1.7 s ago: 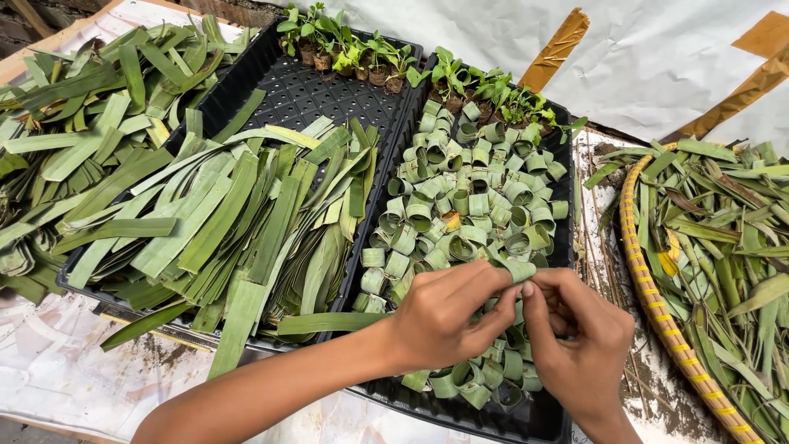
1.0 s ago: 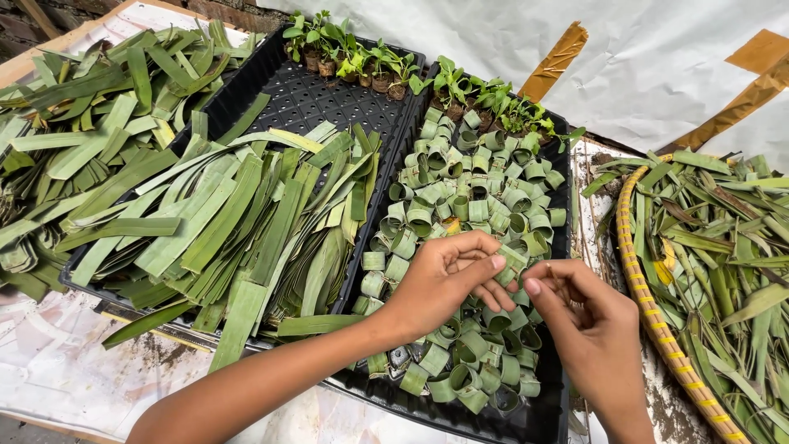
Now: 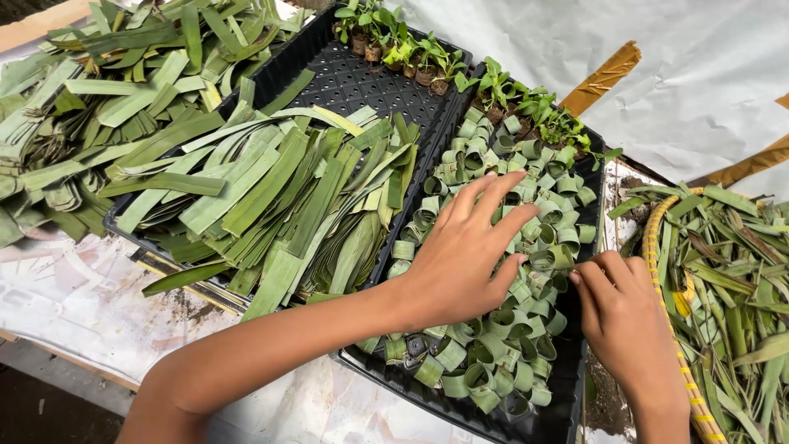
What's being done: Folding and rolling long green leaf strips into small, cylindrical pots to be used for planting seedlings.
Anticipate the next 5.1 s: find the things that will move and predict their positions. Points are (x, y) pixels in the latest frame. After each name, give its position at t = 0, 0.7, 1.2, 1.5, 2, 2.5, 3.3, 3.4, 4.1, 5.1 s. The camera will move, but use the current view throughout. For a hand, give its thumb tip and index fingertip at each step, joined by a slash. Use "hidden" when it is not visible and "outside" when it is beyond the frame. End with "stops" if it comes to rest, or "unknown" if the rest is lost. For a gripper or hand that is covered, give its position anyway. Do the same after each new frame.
green leaf strip: hidden hidden (351, 202) (395, 221) (350, 229) (428, 202) (578, 249) (565, 240) (545, 250) (579, 258)
thin wooden stick: hidden hidden (652, 299) (648, 298) (607, 320) (655, 304) (730, 288) (733, 280) (705, 290) (701, 295)
left hand: (516, 255)/(537, 212) (325, 239)/(317, 236) (320, 216)/(322, 220) (365, 237)/(365, 242) (331, 242)/(336, 245) (392, 221)/(404, 191) (564, 261)/(570, 255) (549, 242)/(559, 233) (537, 236)/(548, 248) (568, 264)/(577, 254)
right hand: (574, 280)/(581, 279) (537, 277)/(541, 260) (476, 266)/(484, 246) (436, 202)/(435, 173) (381, 195)/(378, 195) (474, 186)/(477, 178) (576, 268)/(582, 257) (574, 267)/(582, 244) (537, 265)/(553, 252) (571, 273)/(573, 282)

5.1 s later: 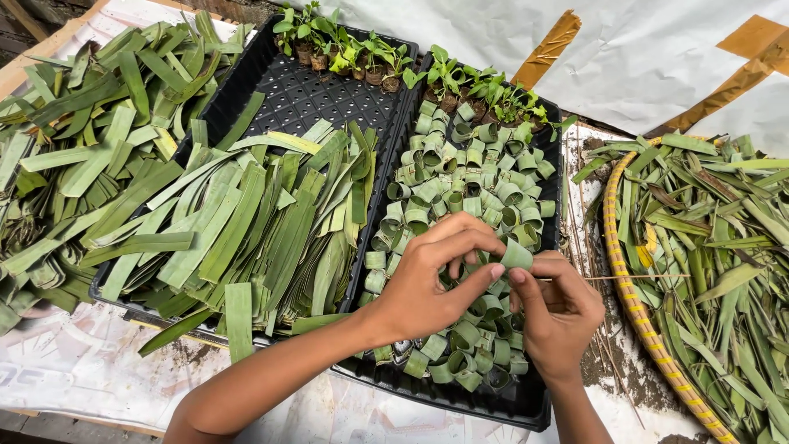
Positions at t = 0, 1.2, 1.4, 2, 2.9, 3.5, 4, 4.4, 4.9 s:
green leaf strip: (515, 258) (488, 245) (483, 240) (484, 247) (476, 248) (480, 246) (479, 250) (480, 245) (488, 255)
left hand: (501, 270)/(509, 258) (483, 249)/(482, 248) (477, 250)/(478, 242) (479, 262)/(480, 250) (469, 240)/(475, 249) (479, 255)/(481, 254) (481, 268)/(479, 268) (477, 248)/(477, 253) (485, 253)/(487, 257)
right hand: (513, 269)/(517, 276) (500, 272)/(492, 270) (493, 266)/(483, 260) (490, 265)/(485, 282) (495, 264)/(490, 258) (492, 264)/(484, 261) (486, 268)/(481, 269) (508, 265)/(496, 270) (502, 262)/(502, 263)

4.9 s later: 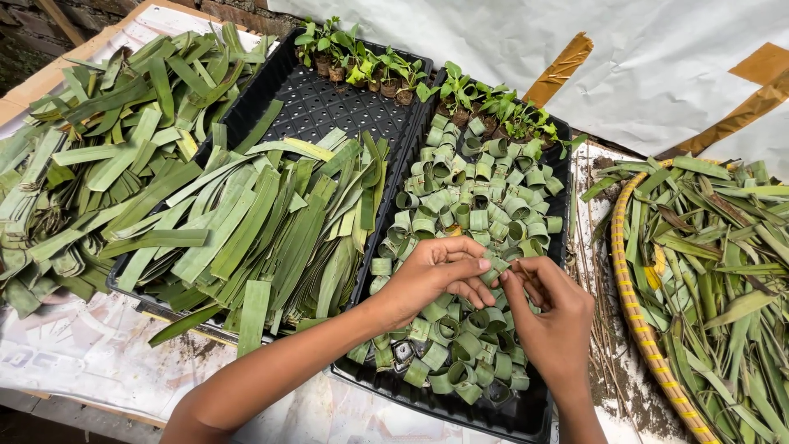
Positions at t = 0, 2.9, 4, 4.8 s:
green leaf strip: hidden (316, 244) (406, 241) (502, 247)
thin wooden stick: hidden (480, 270) (567, 291) (659, 305)
right hand: (507, 275)/(507, 277) (321, 231)/(337, 223) (435, 235)/(432, 225) (517, 260)/(527, 240)

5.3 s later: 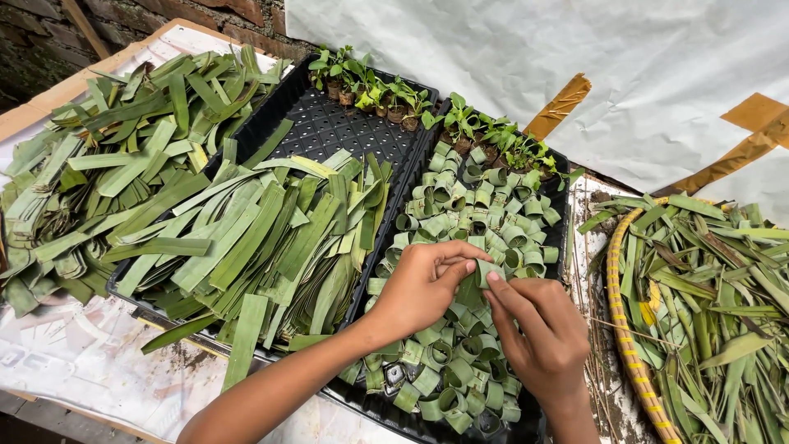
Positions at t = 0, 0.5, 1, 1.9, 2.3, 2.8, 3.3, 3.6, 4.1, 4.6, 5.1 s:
green leaf strip: (486, 275) (485, 270) (478, 268) (510, 273) (513, 276) (499, 267) (497, 287) (495, 289) (500, 287) (496, 274) (497, 273)
thin wooden stick: (626, 329) (623, 329) (628, 335) (637, 336) (640, 339) (631, 331) (616, 326) hidden hidden hidden hidden
left hand: (474, 264)/(494, 264) (474, 265)/(496, 261) (468, 262)/(489, 253) (487, 279)/(500, 264) (496, 291)/(504, 279) (487, 276)/(494, 269) (490, 289)/(497, 288) (489, 289)/(498, 287) (492, 289)/(501, 288) (487, 285)/(490, 276) (485, 289)/(489, 284)
right hand: (486, 293)/(493, 279) (478, 290)/(482, 278) (468, 305)/(487, 277) (507, 295)/(511, 286) (509, 294)/(512, 293) (510, 285)/(503, 287) (537, 308)/(542, 301) (547, 301)/(550, 316) (517, 313)/(503, 315) (506, 299)/(496, 301) (504, 294)/(496, 309)

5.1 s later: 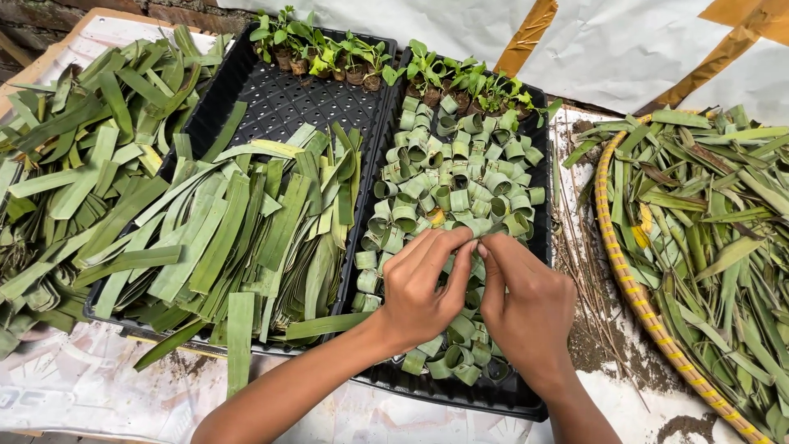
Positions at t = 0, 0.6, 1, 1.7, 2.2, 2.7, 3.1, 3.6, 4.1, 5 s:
left hand: (468, 246)/(471, 240) (467, 249)/(475, 246) (470, 248)/(475, 244) (464, 246)/(469, 238) (462, 228)/(470, 232) (466, 228)/(471, 237) (465, 231)/(475, 240) (478, 250)/(482, 242) (472, 257)/(471, 253) (484, 249)/(492, 243)
right hand: (490, 247)/(484, 264) (493, 255)/(486, 264) (482, 257)/(476, 266) (485, 246)/(481, 255) (490, 245)/(485, 244) (495, 253)/(489, 249) (499, 252)/(485, 252) (494, 255)/(486, 256) (483, 258)/(476, 257) (494, 251)/(495, 243)

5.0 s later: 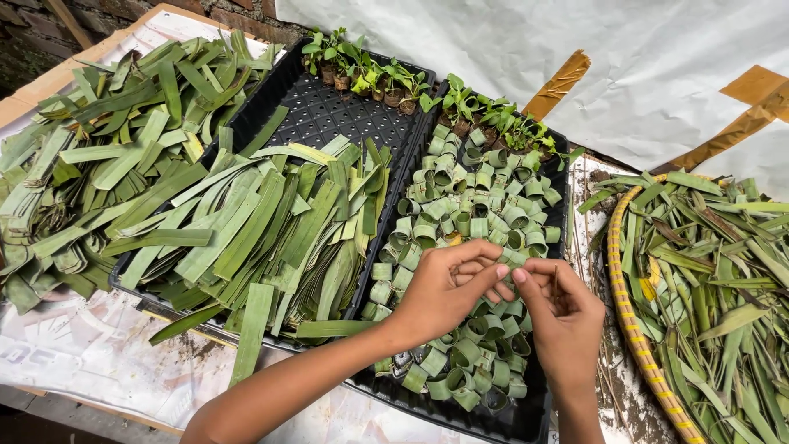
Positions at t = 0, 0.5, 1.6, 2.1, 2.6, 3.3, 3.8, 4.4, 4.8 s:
green leaf strip: hidden hidden hidden hidden hidden (315, 232) (330, 220) (419, 251) (518, 284)
thin wooden stick: hidden hidden (587, 311) (586, 339) (574, 343) hidden hidden (552, 320) hidden
left hand: (508, 272)/(516, 268) (481, 250)/(493, 236) (430, 189)/(444, 185) (441, 202)/(455, 199) (312, 232)/(317, 236) (279, 277)/(286, 273) (307, 251)/(314, 239) (415, 261)/(417, 266) (515, 288)/(516, 298)
right hand: (515, 276)/(517, 269) (513, 271)/(515, 271) (483, 296)/(490, 288) (479, 310)/(489, 281) (462, 277)/(463, 275) (334, 199)/(341, 185) (356, 197)/(356, 189) (447, 245)/(437, 241) (529, 296)/(540, 279)

